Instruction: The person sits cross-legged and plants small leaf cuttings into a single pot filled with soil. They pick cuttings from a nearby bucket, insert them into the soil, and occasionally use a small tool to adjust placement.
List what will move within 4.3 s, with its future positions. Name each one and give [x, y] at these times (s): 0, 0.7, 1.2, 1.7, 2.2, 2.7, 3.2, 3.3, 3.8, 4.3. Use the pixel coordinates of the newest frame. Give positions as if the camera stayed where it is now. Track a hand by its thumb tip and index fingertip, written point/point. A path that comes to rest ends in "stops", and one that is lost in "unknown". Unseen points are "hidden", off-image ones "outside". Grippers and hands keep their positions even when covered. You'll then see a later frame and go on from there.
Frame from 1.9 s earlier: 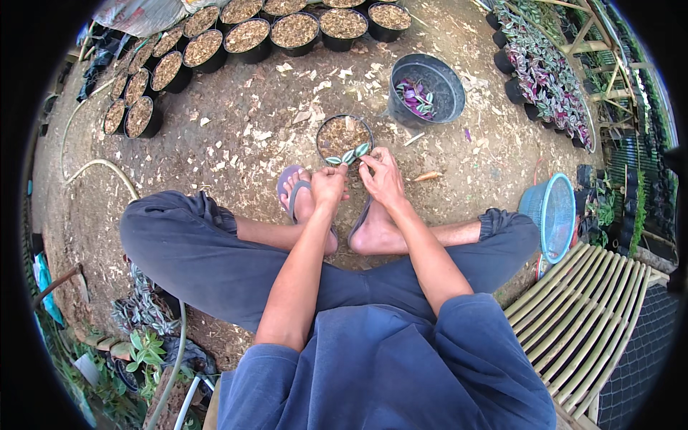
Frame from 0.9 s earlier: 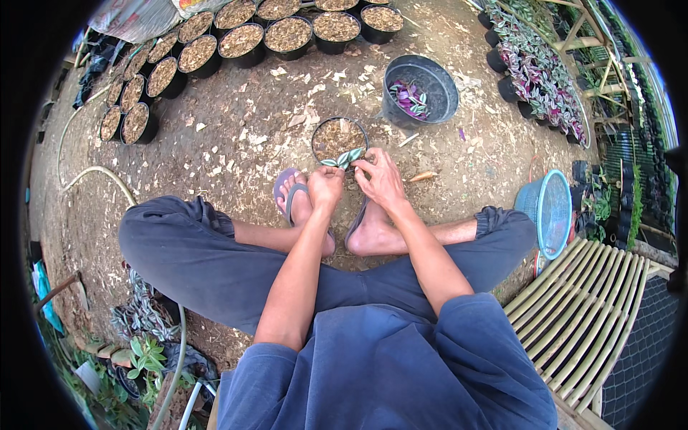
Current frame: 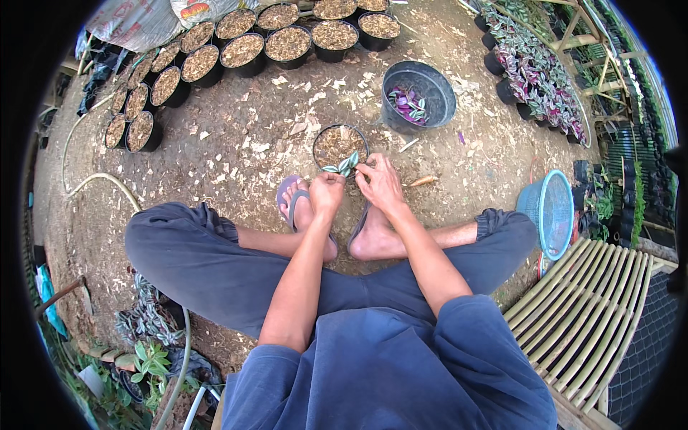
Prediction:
small black pot of soil: [340, 148] [340, 148] [342, 150] [350, 151] [349, 152] [357, 154] [350, 151] stops
small wooden-handled tool: [424, 181] [415, 174] [404, 172] [431, 170] [444, 143] [453, 142] [392, 173] [383, 172] [371, 172] [367, 174]
left hand: [340, 176]/[337, 179] [339, 267]/[341, 251] [347, 162]/[327, 140] [354, 131]/[350, 124] [347, 136]/[346, 140] [361, 140]/[356, 139] [329, 208]/[327, 196] [347, 237]/[347, 227] [355, 216]/[352, 215] [348, 190]/[350, 186]
right hand: [358, 175]/[358, 166] [416, 186]/[411, 175] [407, 171]/[405, 171] [429, 170]/[433, 171] [442, 146]/[452, 139] [444, 149]/[452, 143] [388, 179]/[395, 168] [379, 177]/[386, 166] [370, 177]/[375, 167] [367, 180]/[371, 170]

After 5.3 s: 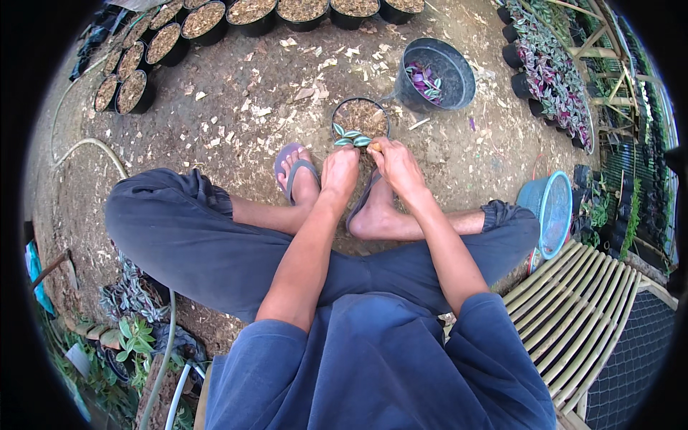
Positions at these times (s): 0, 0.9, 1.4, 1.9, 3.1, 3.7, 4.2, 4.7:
small wooden-handled tool: [374, 147] [372, 147] [379, 145] [433, 143] [417, 189] stops
striped leaf cutting: hidden hidden hidden hidden hidden [445, 72] [458, 88] [428, 143]
left hand: [352, 159]/[354, 158] [351, 158]/[354, 158] [352, 158]/[352, 159] [352, 158]/[353, 157] [363, 190]/[357, 187] [371, 186]/[363, 181] [408, 163]/[406, 161] [422, 149]/[430, 143]
right hand: [371, 150]/[376, 146] [371, 149]/[375, 142] [375, 146]/[381, 140] [425, 148]/[426, 143] [429, 91]/[433, 93] [461, 76]/[462, 78] [489, 86]/[485, 88] [457, 166]/[448, 163]

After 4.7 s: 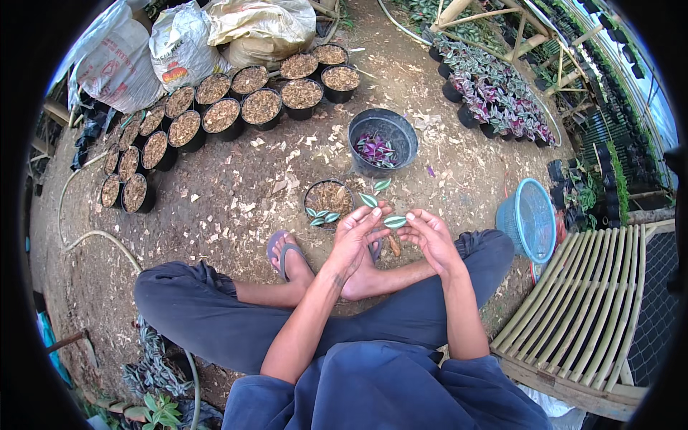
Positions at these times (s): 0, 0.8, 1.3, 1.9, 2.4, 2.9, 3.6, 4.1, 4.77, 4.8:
striped leaf cutting: [381, 204] [374, 214] [367, 212] [343, 214] [336, 217] [337, 219] [341, 215] stops
left hand: [376, 211]/[383, 204] [374, 220]/[377, 219] [357, 225]/[362, 232] [335, 235]/[337, 233] [336, 231]/[335, 230] [335, 229]/[335, 229] [335, 230]/[334, 230] [338, 230]/[335, 227] [339, 229]/[332, 221] [340, 229]/[333, 220]
right hand: [410, 215]/[403, 216] [382, 219]/[376, 209] [370, 222]/[370, 213] [345, 222]/[350, 218] [343, 223]/[346, 219] [340, 225]/[345, 216] [342, 224]/[347, 221] [341, 227]/[346, 223] [345, 231]/[346, 223] [345, 231]/[346, 224]

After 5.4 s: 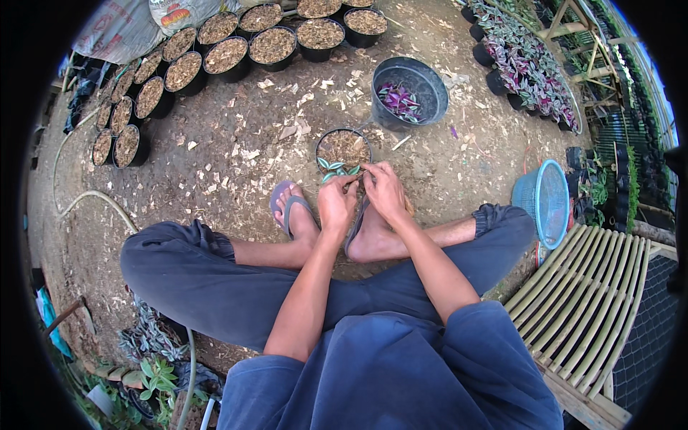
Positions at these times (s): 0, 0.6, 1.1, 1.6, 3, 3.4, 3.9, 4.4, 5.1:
small wooden-handled tool: [410, 205] [410, 205] [410, 205] [410, 205] [398, 169] [378, 178] [371, 175] [364, 178] [365, 175]
left hand: [356, 183]/[353, 176] [355, 186]/[352, 177] [354, 187]/[340, 178] [351, 196]/[339, 178] [355, 128]/[354, 128] [355, 137]/[353, 136] [346, 139]/[336, 129] [351, 191]/[344, 195] [351, 177]/[352, 194]
right hand: [367, 175]/[365, 166] [361, 179]/[359, 171] [359, 177]/[356, 170] [361, 179]/[360, 175] [403, 175]/[402, 165] [381, 183]/[381, 170] [369, 182]/[371, 167] [365, 181]/[368, 173] [363, 179]/[365, 169]

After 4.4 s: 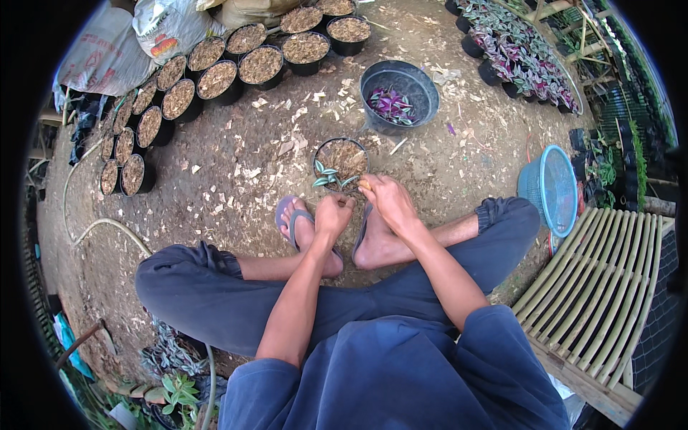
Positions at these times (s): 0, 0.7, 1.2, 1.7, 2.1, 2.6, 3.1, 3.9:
small wooden-handled tool: [363, 186] [364, 183] [361, 182] [360, 182] [359, 183] [363, 179] [376, 174] [420, 183]
right hand: [364, 189]/[367, 180] [362, 186]/[364, 176] [361, 186]/[363, 174] [361, 184]/[362, 173] [360, 184]/[361, 174] [362, 183]/[363, 173] [372, 175]/[378, 167] [421, 119]/[422, 116]

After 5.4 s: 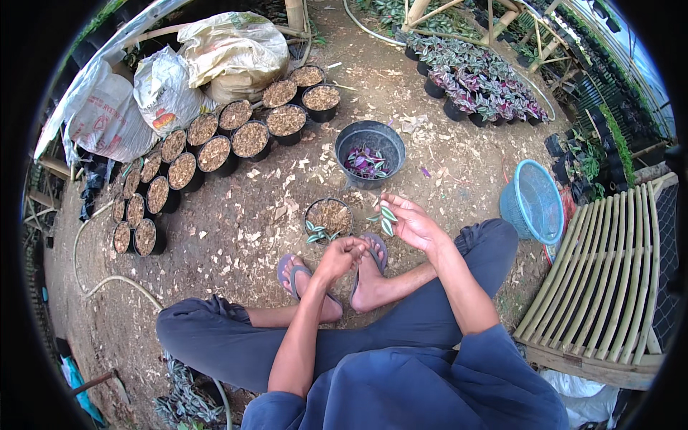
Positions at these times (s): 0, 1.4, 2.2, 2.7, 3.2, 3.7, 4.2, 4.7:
striped leaf cutting: [385, 218] [353, 260] [348, 263] [348, 233] [346, 234] [345, 236] stops
left hand: [364, 248]/[368, 250] [347, 244]/[353, 245] [346, 242]/[351, 245] [346, 246]/[350, 246] [351, 253]/[350, 250] [350, 254]/[343, 244] [351, 255]/[338, 240] [352, 262]/[332, 238]
right hand: [388, 202]/[380, 196] [360, 257]/[354, 248] [355, 260]/[351, 253] [357, 238]/[355, 232] [354, 237]/[352, 232] [354, 237]/[350, 233] [351, 240]/[348, 231] [352, 240]/[347, 228]

